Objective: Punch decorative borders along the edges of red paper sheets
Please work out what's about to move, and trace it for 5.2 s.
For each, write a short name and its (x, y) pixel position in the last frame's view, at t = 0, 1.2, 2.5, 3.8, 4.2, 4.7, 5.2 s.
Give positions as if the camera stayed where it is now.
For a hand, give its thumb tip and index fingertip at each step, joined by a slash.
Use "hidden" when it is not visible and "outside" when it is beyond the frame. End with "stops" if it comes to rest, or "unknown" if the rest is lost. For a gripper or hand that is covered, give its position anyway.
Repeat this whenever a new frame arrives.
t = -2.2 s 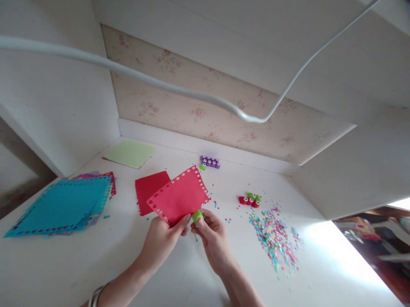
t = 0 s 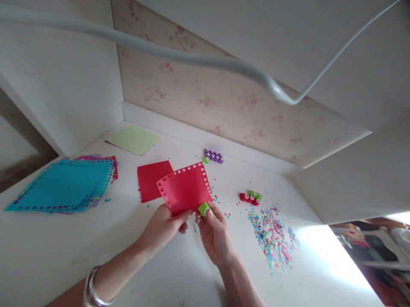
red paper sheet with punched border: (185, 188) (188, 191) (185, 185) (179, 180) (186, 181) (186, 180) (180, 181)
green craft punch: (204, 209) (203, 209) (199, 220) (248, 191) stops
green craft punch: (206, 160) (206, 160) (206, 160) (206, 160) (206, 160) (211, 163) (210, 206)
left hand: (193, 211)/(191, 219) (194, 209)/(190, 221) (189, 200)/(181, 218) (184, 196)/(182, 203) (185, 195)/(183, 201) (185, 198)/(184, 199) (190, 199)/(187, 201)
right hand: (204, 211)/(204, 204) (201, 211)/(199, 213) (198, 224)/(195, 218) (245, 178)/(239, 177) (214, 163)/(206, 157) (213, 167)/(214, 163) (216, 205)/(214, 202)

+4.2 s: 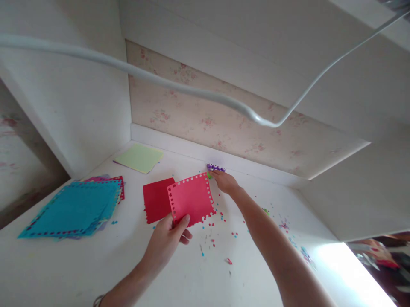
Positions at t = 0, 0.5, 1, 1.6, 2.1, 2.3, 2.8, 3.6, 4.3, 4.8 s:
red paper sheet with punched border: (191, 200) (191, 199) (186, 201) (190, 203) (190, 206) (191, 205) (193, 207) (195, 211) stops
green craft punch: (209, 176) (215, 179) (217, 228) (207, 230) stops
left hand: (191, 215)/(189, 221) (191, 218)/(190, 219) (196, 220)/(193, 221) (198, 224)/(198, 221) (197, 228)/(197, 233) (197, 226)/(197, 231) (198, 227)/(198, 230) (201, 233)/(203, 234) (201, 234)/(197, 245) (199, 236)/(198, 242)
right hand: (217, 178)/(209, 172) (216, 183)/(217, 179) (222, 225)/(220, 221) (211, 233)/(209, 220) (208, 235)/(206, 222) (208, 235)/(206, 222) (208, 234)/(206, 223) (209, 233)/(206, 224) (209, 232)/(205, 226) (207, 233)/(203, 232)

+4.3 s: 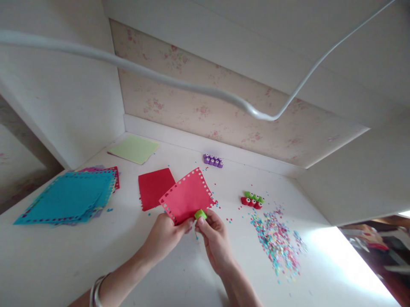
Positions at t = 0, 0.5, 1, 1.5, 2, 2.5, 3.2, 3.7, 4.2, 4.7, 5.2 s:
red paper sheet with punched border: (187, 196) (188, 198) (190, 202) (190, 195) (184, 188) (188, 189) (186, 189) (188, 193) (190, 201) (190, 202) (202, 213)
green craft punch: (200, 215) (200, 216) (204, 218) (201, 218) (206, 217) (248, 186) (243, 193) stops
purple craft punch: (220, 165) (220, 165) (220, 165) (220, 165) (220, 165) (220, 165) (220, 165) (220, 164) (222, 166) (218, 217) (217, 222)
left hand: (193, 219)/(190, 229) (192, 221)/(192, 226) (195, 224)/(194, 230) (195, 217)/(193, 229) (190, 208)/(190, 214) (189, 209)/(189, 214) (187, 207)/(189, 210) (185, 206)/(181, 217) (189, 214)/(188, 210) (196, 218)/(195, 212) (192, 221)/(192, 225)
right hand: (201, 217)/(198, 212) (199, 217)/(196, 217) (200, 217)/(200, 227) (201, 217)/(196, 221) (204, 221)/(203, 208) (248, 190)/(246, 181) (248, 196)/(242, 193) (223, 169)/(221, 161) (222, 167)/(222, 165) (220, 223)/(220, 216) (222, 228)/(219, 216)

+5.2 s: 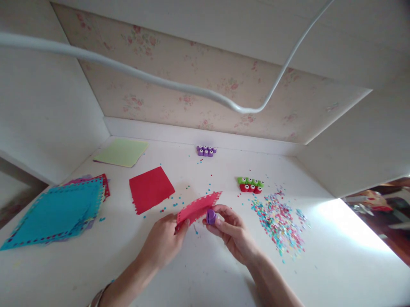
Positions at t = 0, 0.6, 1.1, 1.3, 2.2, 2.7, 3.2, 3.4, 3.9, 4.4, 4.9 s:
red paper sheet with punched border: (197, 209) (184, 197) (188, 201) (192, 206) (192, 206) (195, 209) (193, 211) (193, 211) (197, 216) (183, 201) (185, 198)
left hand: (187, 218)/(189, 222) (190, 213)/(190, 211) (194, 218)/(195, 217) (193, 220)/(193, 227) (197, 222)/(197, 226) (196, 223)/(199, 228) (199, 225)/(202, 221) (199, 225)/(196, 234) (204, 228)/(201, 237) (190, 214)/(189, 222) (194, 219)/(193, 225)
right hand: (216, 222)/(214, 210) (211, 224)/(210, 211) (208, 224)/(208, 212) (207, 224)/(207, 213) (208, 220)/(205, 215) (207, 228)/(204, 225) (206, 221)/(203, 223) (206, 220)/(201, 222) (207, 221)/(204, 225) (201, 226)/(200, 227) (203, 223)/(200, 225)

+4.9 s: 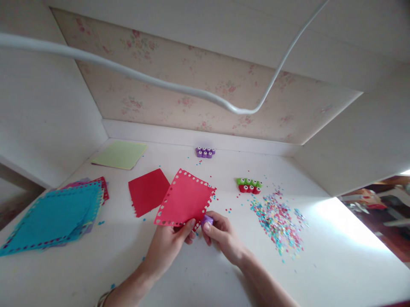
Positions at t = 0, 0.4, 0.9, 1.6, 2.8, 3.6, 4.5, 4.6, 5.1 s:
red paper sheet with punched border: (185, 200) (189, 207) (192, 210) (189, 208) (191, 212) (185, 211) (185, 210) (186, 210) (188, 213)
left hand: (195, 220)/(193, 227) (192, 221)/(190, 233) (193, 222)/(196, 223) (192, 222)/(188, 240) (192, 223)/(195, 227) (196, 228)/(192, 242) (196, 227)/(192, 241) (197, 227)/(193, 241) (198, 230)/(196, 241)
right hand: (203, 224)/(200, 226) (202, 228)/(201, 229) (202, 230)/(201, 228) (204, 230)/(204, 231) (205, 234)/(205, 232) (205, 228)/(202, 229) (204, 229)/(205, 231) (204, 229)/(205, 232) (202, 232)/(203, 233)

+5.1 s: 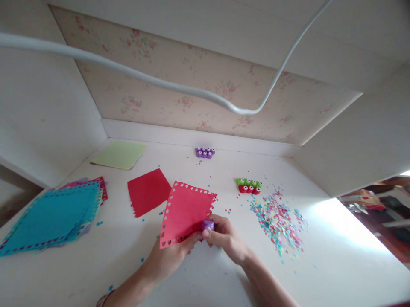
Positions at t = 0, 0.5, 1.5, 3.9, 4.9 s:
red paper sheet with punched border: (187, 213) (185, 213) (180, 206) (46, 219) (46, 219)
purple craft punch: (208, 225) (207, 224) (212, 227) (273, 176) hidden
dark red paper sheet: (149, 192) (149, 192) (149, 192) (149, 192) (167, 203)
left hand: (198, 230)/(196, 242) (197, 230)/(193, 243) (192, 222)/(185, 245) (102, 244)/(107, 229) (157, 229)/(163, 223)
right hand: (202, 233)/(202, 234) (200, 228)/(205, 236) (206, 232)/(203, 221) (276, 172)/(272, 174) (248, 166)/(244, 166)

